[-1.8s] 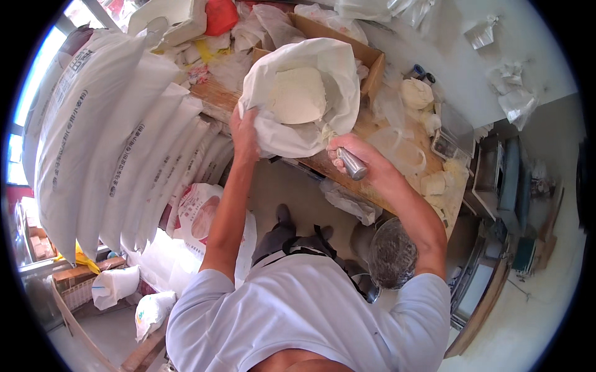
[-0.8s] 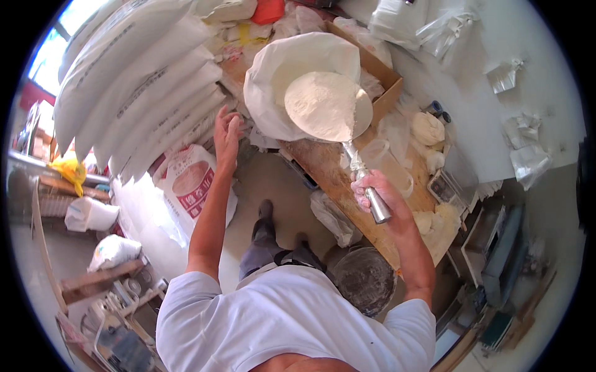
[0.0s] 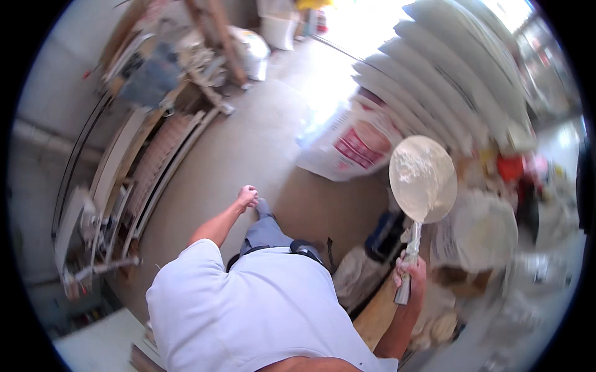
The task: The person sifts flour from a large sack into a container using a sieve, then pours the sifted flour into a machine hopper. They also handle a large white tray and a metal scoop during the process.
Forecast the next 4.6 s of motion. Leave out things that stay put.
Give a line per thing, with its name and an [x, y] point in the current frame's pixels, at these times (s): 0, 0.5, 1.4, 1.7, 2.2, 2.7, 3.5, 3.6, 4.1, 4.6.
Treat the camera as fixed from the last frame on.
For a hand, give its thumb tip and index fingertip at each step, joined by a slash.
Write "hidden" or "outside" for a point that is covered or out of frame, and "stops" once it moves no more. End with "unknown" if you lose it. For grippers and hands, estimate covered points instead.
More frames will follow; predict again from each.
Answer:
metal scoop with long handle: [422, 186] [245, 106] [100, 155] [90, 157] [81, 160] [71, 172] [71, 173] [71, 174] stops
large white tray cover: [74, 223] [74, 223] [74, 223] [74, 223] [73, 219] [60, 235] stops
left hand: [256, 192]/[255, 188] [208, 213]/[209, 212] [142, 261]/[145, 261] [90, 217]/[93, 218] [80, 222]/[82, 223] [77, 231]/[80, 235] [79, 207]/[80, 205] stops
right hand: [405, 264]/[403, 256] [284, 173]/[284, 172] [117, 156]/[119, 156] [104, 158]/[106, 159] [89, 165]/[91, 166] [77, 190]/[78, 190] [75, 193]/[78, 192] [76, 194]/[79, 192] [80, 195]/[83, 193] [81, 195]/[86, 192]

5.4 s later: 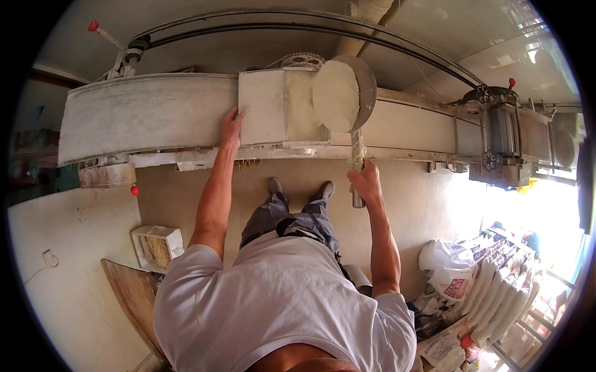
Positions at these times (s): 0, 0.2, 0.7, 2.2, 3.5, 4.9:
metal scoop with long handle: [346, 100] [348, 101] [346, 99] [355, 100] [416, 105] [440, 147]
large white tray cover: [147, 114] [147, 114] [147, 114] [147, 114] [147, 114] [230, 69]
small white hopper lid: [262, 107] [262, 106] [262, 106] [269, 101] [311, 99] [324, 126]
left hand: [244, 112]/[245, 106] [244, 112]/[244, 106] [245, 111]/[245, 105] [263, 91]/[253, 78] [281, 105]/[272, 104] [267, 103]/[258, 99]
right hand: [351, 172]/[355, 169] [353, 173]/[355, 169] [350, 171]/[353, 170] [366, 173]/[367, 172] [420, 164]/[419, 165] [432, 196]/[426, 193]

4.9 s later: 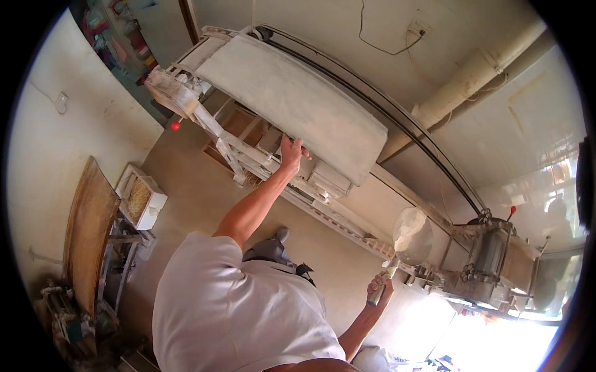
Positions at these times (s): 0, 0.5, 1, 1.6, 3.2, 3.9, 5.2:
metal scoop with long handle: [412, 240] [430, 269] [434, 275] [428, 284] [394, 261] [395, 256] [394, 266]
large white tray cover: [293, 104] [212, 224] stops
left hand: [303, 138]/[299, 133] [305, 158]/[301, 155] [358, 197]/[356, 198] [379, 247]/[380, 248] [398, 271]/[399, 266] [399, 268]/[400, 266] [331, 293]/[332, 291]
right hand: [387, 277]/[383, 274] [399, 306]/[398, 305] [402, 304]/[401, 302] [395, 296]/[394, 296] [393, 292]/[392, 293] [389, 285]/[390, 282] [382, 281]/[386, 281]

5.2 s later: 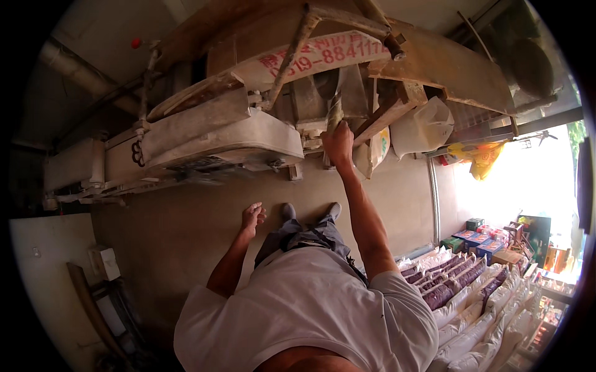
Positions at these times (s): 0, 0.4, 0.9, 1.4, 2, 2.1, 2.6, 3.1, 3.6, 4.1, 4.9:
metal scoop with long handle: [337, 93] [327, 81] [341, 117] [324, 225] [201, 235] [188, 239] [152, 219] [135, 164] [147, 149] [140, 153] [215, 187]
left hand: [259, 206]/[261, 203] [259, 208]/[261, 203] [266, 202]/[268, 198] [315, 237]/[327, 242] [225, 235]/[230, 239] [215, 240]/[219, 244] [182, 221]/[186, 225] [160, 183]/[159, 187] [171, 169]/[168, 172] [170, 175]/[166, 174] [207, 161]/[210, 168]
right hand: [327, 132]/[337, 130] [316, 105]/[316, 110] [346, 179]/[346, 177] [339, 261]/[335, 259] [338, 171]/[340, 169] [366, 132]/[367, 133] [384, 90]/[385, 93] [383, 93]/[385, 87] [378, 107]/[382, 106] [362, 155]/[371, 149] [291, 241]/[288, 243]

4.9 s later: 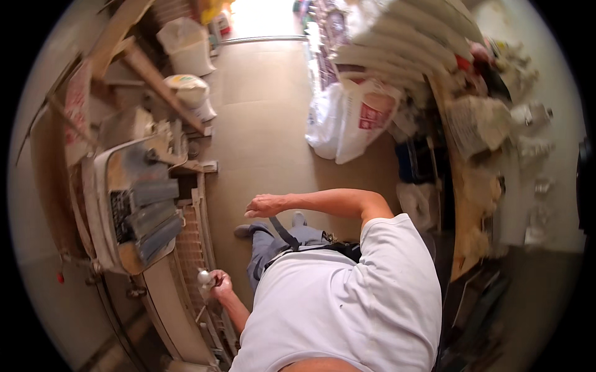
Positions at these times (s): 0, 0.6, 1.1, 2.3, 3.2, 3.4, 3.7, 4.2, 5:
metal scoop with long handle: [206, 281] [328, 136] [433, 168] [484, 207] [510, 172] hidden hidden hidden hidden
open white flour sack: [478, 126] [478, 126] [478, 126] [478, 126] [485, 103] [477, 106] [474, 115] [465, 113] [311, 137]
left hand: [201, 280]/[205, 277] [292, 152]/[294, 159] [381, 183]/[377, 191] [428, 119]/[421, 119] [473, 89]/[469, 73] [474, 90]/[473, 84] [489, 97]/[488, 93] [473, 89]/[468, 84] [297, 111]/[289, 109]
right hand: [248, 216]/[255, 215] [323, 182]/[312, 196] [375, 215]/[376, 218] [457, 230]/[459, 234] [514, 120]/[515, 119] [499, 128]/[498, 127] [492, 123]/[490, 122] [489, 122]/[487, 119] [356, 103]/[347, 98]

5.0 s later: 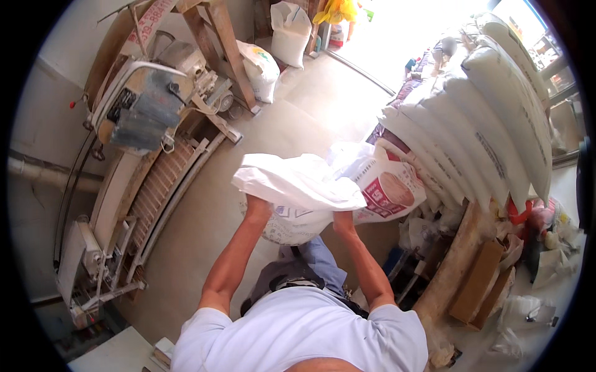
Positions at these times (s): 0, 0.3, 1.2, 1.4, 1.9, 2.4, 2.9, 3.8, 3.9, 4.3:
open white flour sack: [296, 193] [272, 157] [311, 70] [291, 58] [280, 46] stops
white sack with red print: [386, 189] [386, 189] [386, 189] [386, 189] [386, 189] [386, 189] [386, 189] [402, 200] [409, 206] [430, 208]
left hand: [260, 170]/[262, 164] [240, 120]/[241, 115] [281, 20]/[284, 19] [262, 14]/[267, 13] [246, 20]/[242, 22] [270, 57]/[268, 58] [302, 84]/[302, 86] [392, 176]/[424, 172] [406, 187]/[437, 183] [441, 190]/[441, 192]
right hand: [333, 198]/[334, 187] [302, 142]/[301, 135] [329, 49]/[334, 48] [311, 34]/[316, 33] [276, 36]/[277, 36] [329, 114]/[327, 120] [308, 178]/[310, 197] [419, 208]/[423, 205] [431, 191]/[434, 188] [462, 192]/[463, 194]

